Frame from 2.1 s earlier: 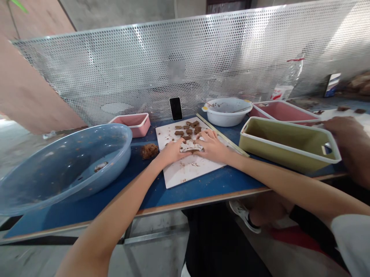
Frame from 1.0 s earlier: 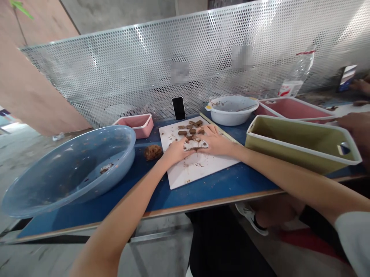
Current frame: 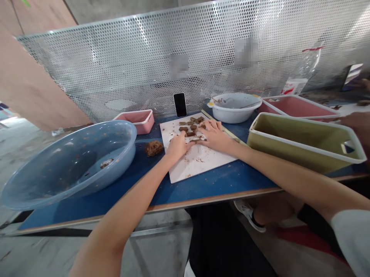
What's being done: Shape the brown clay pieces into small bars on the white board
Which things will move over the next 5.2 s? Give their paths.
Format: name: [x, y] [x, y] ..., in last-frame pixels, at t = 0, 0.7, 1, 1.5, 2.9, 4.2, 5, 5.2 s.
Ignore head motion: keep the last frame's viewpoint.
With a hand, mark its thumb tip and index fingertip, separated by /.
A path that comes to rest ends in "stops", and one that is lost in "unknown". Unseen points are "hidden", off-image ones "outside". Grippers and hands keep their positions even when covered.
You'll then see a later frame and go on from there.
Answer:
small clear plastic film: [195, 138] [193, 151] stops
left hand: [194, 142]/[188, 137] [184, 136]/[185, 136] [183, 137]/[185, 136] stops
right hand: [196, 141]/[196, 131] [200, 144]/[196, 142] [199, 146]/[195, 145] [201, 144]/[201, 145] [194, 148]/[192, 144] [193, 147]/[192, 143] [192, 143]/[190, 139] [191, 144]/[190, 141]

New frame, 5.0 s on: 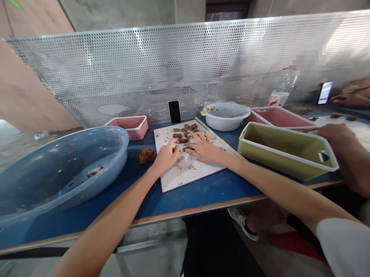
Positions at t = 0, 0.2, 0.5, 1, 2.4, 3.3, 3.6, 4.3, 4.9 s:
right hand: [185, 151]/[184, 147] [185, 152]/[184, 149] [188, 146]/[190, 149] [189, 148]/[188, 150] [191, 142]/[194, 146] [198, 136]/[199, 144] [204, 129]/[200, 137] [193, 149]/[194, 154] [193, 153]/[192, 155]

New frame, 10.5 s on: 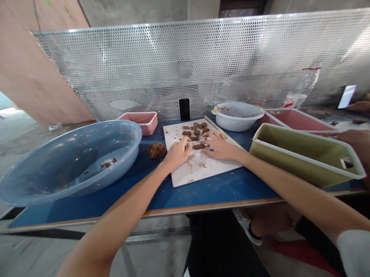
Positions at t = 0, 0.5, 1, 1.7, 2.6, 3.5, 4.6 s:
left hand: [189, 145]/[191, 142] [189, 145]/[191, 142] [189, 145]/[193, 142] [190, 145]/[193, 142] [187, 144]/[190, 141] [187, 145]/[190, 143] [192, 153]/[190, 156]
right hand: [202, 150]/[201, 146] [199, 151]/[196, 147] [199, 151]/[198, 146] [206, 157]/[197, 151] [204, 156]/[196, 152] [200, 147]/[196, 143] [207, 150]/[204, 147]

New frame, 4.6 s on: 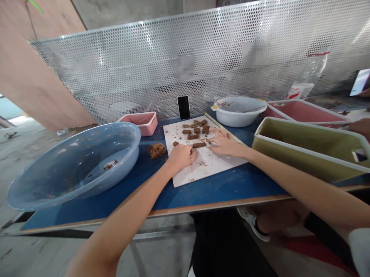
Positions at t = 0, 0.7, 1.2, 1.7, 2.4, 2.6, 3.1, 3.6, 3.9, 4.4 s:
left hand: [192, 151]/[191, 154] [192, 151]/[191, 153] [191, 151]/[191, 154] [191, 152]/[191, 155] [191, 149]/[191, 146] [190, 148]/[190, 143] stops
right hand: [208, 147]/[205, 145] [211, 144]/[209, 141] [207, 148]/[207, 148] [207, 148]/[206, 149] [203, 150]/[200, 147] [202, 151]/[199, 148] [202, 148]/[203, 148] [219, 135]/[216, 138] [219, 132]/[218, 135] [222, 132]/[220, 133]

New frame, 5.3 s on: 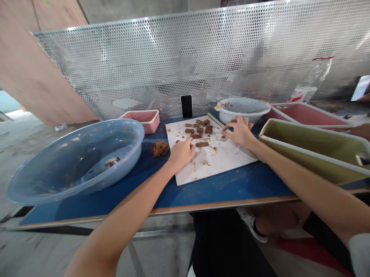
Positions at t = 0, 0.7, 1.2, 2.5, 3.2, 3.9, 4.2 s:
left hand: [190, 146]/[191, 141] [192, 146]/[193, 143] [193, 151]/[194, 153] [188, 144]/[190, 143] stops
right hand: [221, 131]/[223, 131] [214, 140]/[210, 139] [211, 149]/[209, 149] [207, 151]/[202, 146] [205, 149]/[202, 145] [205, 148]/[202, 143] [205, 151]/[203, 146]

